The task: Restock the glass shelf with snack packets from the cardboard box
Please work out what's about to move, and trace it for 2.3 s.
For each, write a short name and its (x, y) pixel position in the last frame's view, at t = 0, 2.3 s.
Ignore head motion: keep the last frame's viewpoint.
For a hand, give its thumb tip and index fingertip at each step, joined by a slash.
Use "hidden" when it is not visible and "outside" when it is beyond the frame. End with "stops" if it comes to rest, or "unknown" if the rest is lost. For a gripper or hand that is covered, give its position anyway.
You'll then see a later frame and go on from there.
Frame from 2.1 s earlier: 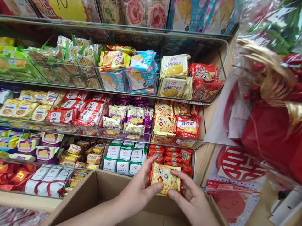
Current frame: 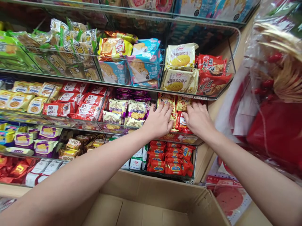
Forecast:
yellow and red snack packet: (184, 104) (186, 110)
left hand: (174, 120)/(173, 107) outside/(147, 221)
right hand: (183, 113)/(186, 104) outside/(151, 215)

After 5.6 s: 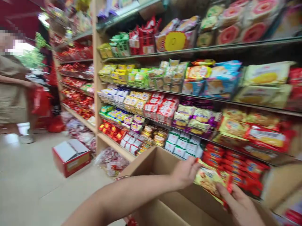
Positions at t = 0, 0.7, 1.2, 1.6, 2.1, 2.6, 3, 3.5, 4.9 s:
yellow and red snack packet: (212, 180) (238, 160) (242, 151) (245, 122) (241, 124) (239, 125) (240, 125) (239, 125) (241, 122)
left hand: (202, 165)/(202, 170) (233, 147)/(230, 152) (229, 137)/(229, 140) (223, 127)/(232, 118) (235, 131)/(239, 118) (238, 139)/(240, 121) (238, 140)/(241, 120) (237, 136)/(241, 120) (241, 112)/(242, 109)
right hand: (215, 181)/(213, 179) (246, 160)/(240, 154) (250, 153)/(246, 147) (249, 122)/(264, 114) (243, 127)/(247, 118) (235, 134)/(247, 118) (234, 138)/(245, 121) (237, 139)/(244, 126) (256, 109)/(255, 109)

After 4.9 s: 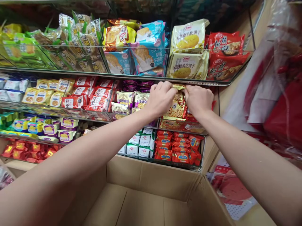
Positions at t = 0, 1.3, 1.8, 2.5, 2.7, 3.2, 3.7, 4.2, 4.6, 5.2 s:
left hand: (173, 95)/(175, 92) (172, 112)/(177, 100) (171, 111)/(178, 100) (172, 114)/(180, 102) (172, 115)/(181, 102) (167, 116)/(174, 100) (165, 118)/(169, 97) (164, 119)/(167, 99) (165, 115)/(167, 99) (173, 112)/(175, 102)
right hand: (185, 90)/(186, 91) (183, 114)/(182, 113) (189, 112)/(187, 114) (206, 110)/(203, 112) (204, 113)/(201, 115) (193, 118)/(189, 111) (183, 119)/(183, 108) (178, 114)/(182, 101) (177, 113)/(180, 103) (178, 98)/(179, 92)

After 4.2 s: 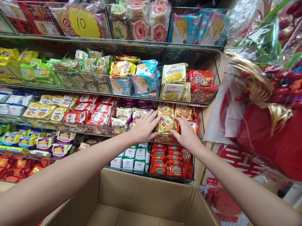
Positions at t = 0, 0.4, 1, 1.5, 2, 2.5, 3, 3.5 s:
left hand: (159, 133)/(161, 116) (160, 130)/(162, 116) (167, 128)/(169, 119) (167, 121)/(169, 112) (169, 126)/(173, 112) (169, 129)/(172, 113) (167, 128)/(167, 112) (164, 127)/(165, 111)
right hand: (171, 129)/(174, 118) (170, 129)/(172, 120) (171, 115)/(172, 110) (173, 117)/(173, 114) (173, 124)/(174, 120) (179, 119)/(174, 115) (176, 121)/(171, 114) (175, 120)/(174, 111)

